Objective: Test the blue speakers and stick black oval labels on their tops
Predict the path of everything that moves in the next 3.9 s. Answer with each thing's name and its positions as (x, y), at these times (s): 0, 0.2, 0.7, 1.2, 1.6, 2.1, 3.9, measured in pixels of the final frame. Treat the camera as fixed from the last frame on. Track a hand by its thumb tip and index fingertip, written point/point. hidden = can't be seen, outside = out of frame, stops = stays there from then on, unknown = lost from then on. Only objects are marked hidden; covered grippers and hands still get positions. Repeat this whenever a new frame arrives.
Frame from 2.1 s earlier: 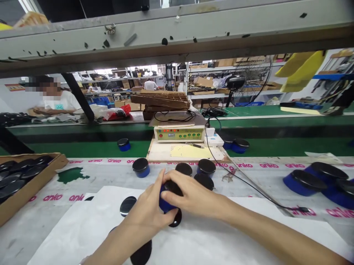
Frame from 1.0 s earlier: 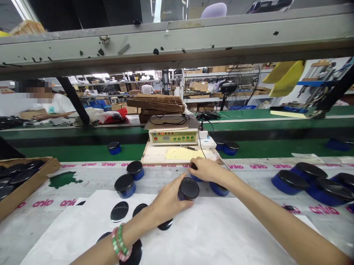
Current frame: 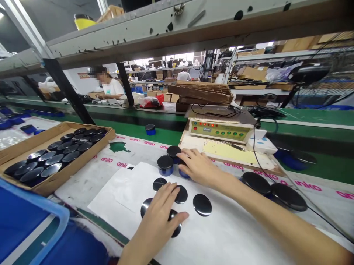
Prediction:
blue speaker with black top: (185, 169) (188, 167) (188, 167) (202, 187) (216, 242) (216, 242) (167, 132)
black oval label: (202, 205) (200, 209) (209, 212) (263, 246) (225, 237) (218, 236) (168, 129)
left hand: (179, 209)/(179, 189) (181, 208)/(184, 189) (181, 206)/(184, 189) (201, 198)/(202, 174) outside/(210, 214) (224, 262)/(212, 213) (179, 139)/(176, 135)
right hand: (185, 168)/(180, 167) (207, 205)/(195, 205) (212, 210)/(209, 211) (277, 235)/(279, 251) (235, 223)/(240, 242) (229, 225)/(234, 244) unknown

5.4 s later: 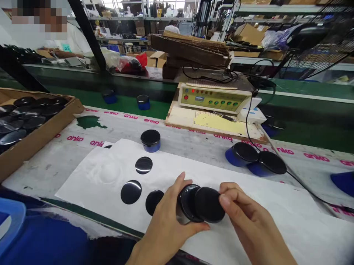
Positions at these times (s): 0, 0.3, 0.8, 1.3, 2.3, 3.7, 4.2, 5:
blue speaker with black top: (150, 140) (150, 140) (150, 140) (150, 140) (150, 140) (189, 202) stops
blue speaker with black top: (189, 202) (193, 204) (192, 204) (192, 204) (152, 101) (140, 101) stops
black oval label: (210, 205) (196, 202) (194, 202) (195, 200) (152, 97) (140, 97) stops
black oval label: (154, 202) (154, 202) (154, 202) (154, 202) (154, 202) (190, 199) stops
left hand: (202, 225)/(182, 173) (204, 225)/(182, 172) (204, 224)/(184, 172) (201, 220)/(185, 172) (159, 108)/(155, 101) (199, 220)/(178, 169) (199, 219)/(178, 169) (198, 215)/(185, 172)
right hand: (221, 194)/(223, 209) (207, 193)/(210, 207) (204, 195)/(208, 208) (204, 192)/(209, 207) (184, 229)/(174, 213) (200, 185)/(202, 199) (197, 187)/(201, 198) (199, 190)/(202, 198)

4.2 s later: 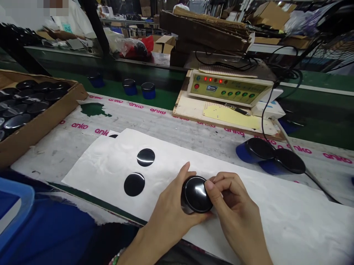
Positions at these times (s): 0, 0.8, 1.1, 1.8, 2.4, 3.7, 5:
blue speaker with black top: (195, 196) (199, 196) (196, 176) (184, 94) (144, 79) stops
blue speaker with black top: (284, 163) (284, 163) (284, 163) (302, 168) (245, 149) (135, 144) (170, 165)
black oval label: (198, 194) (203, 194) (202, 171) (165, 108) (145, 73) stops
black oval label: (134, 184) (134, 184) (134, 184) (134, 184) hidden (127, 191) hidden
left hand: (207, 214)/(187, 163) (206, 210)/(196, 167) (201, 178)/(211, 160) (196, 96)/(194, 86) (242, 162)/(245, 131) (130, 137)/(142, 138) (179, 174)/(168, 149)
right hand: (208, 182)/(211, 194) (209, 185)/(213, 194) (277, 174)/(293, 159) (302, 169)/(292, 153) (240, 149)/(230, 130) (121, 217)/(127, 185) unknown

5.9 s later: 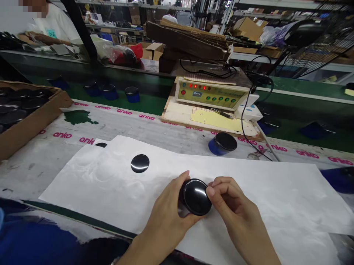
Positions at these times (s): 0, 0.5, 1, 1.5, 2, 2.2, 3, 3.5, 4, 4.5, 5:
blue speaker with black top: (223, 144) (223, 144) (223, 144) (223, 144) (219, 169) (234, 182) (214, 156) (209, 159) (209, 162) stops
blue speaker with black top: (194, 198) (195, 198) (200, 197) (180, 136) (159, 71) stops
black oval label: (197, 197) (198, 196) (200, 194) (181, 133) (160, 67) stops
left hand: (202, 210)/(187, 173) (203, 210)/(186, 173) (198, 211)/(210, 191) unknown
right hand: (210, 186)/(211, 198) (210, 188)/(211, 199) (228, 185)/(233, 189) (238, 186)/(240, 161) (292, 182)/(270, 156) (329, 211)/(313, 187) (230, 194)/(236, 173) (219, 123)/(218, 117) (205, 116)/(204, 113) (192, 115)/(191, 113) (195, 110)/(194, 108)

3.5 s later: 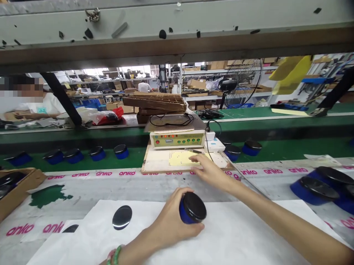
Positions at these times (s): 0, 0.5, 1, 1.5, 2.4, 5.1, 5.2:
right hand: (190, 166)/(188, 160) (179, 161)/(178, 157) (168, 161)/(168, 159) (170, 156)/(170, 153) (170, 155)/(170, 152) (341, 181)/(323, 187) unknown

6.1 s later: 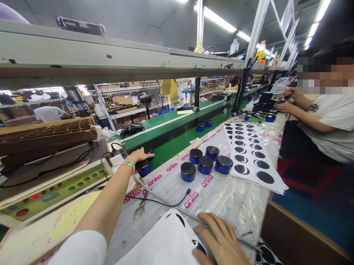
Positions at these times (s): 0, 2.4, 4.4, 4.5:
blue speaker with black top: (143, 166) hidden hidden outside
black test cable with plug: (163, 203) outside outside outside

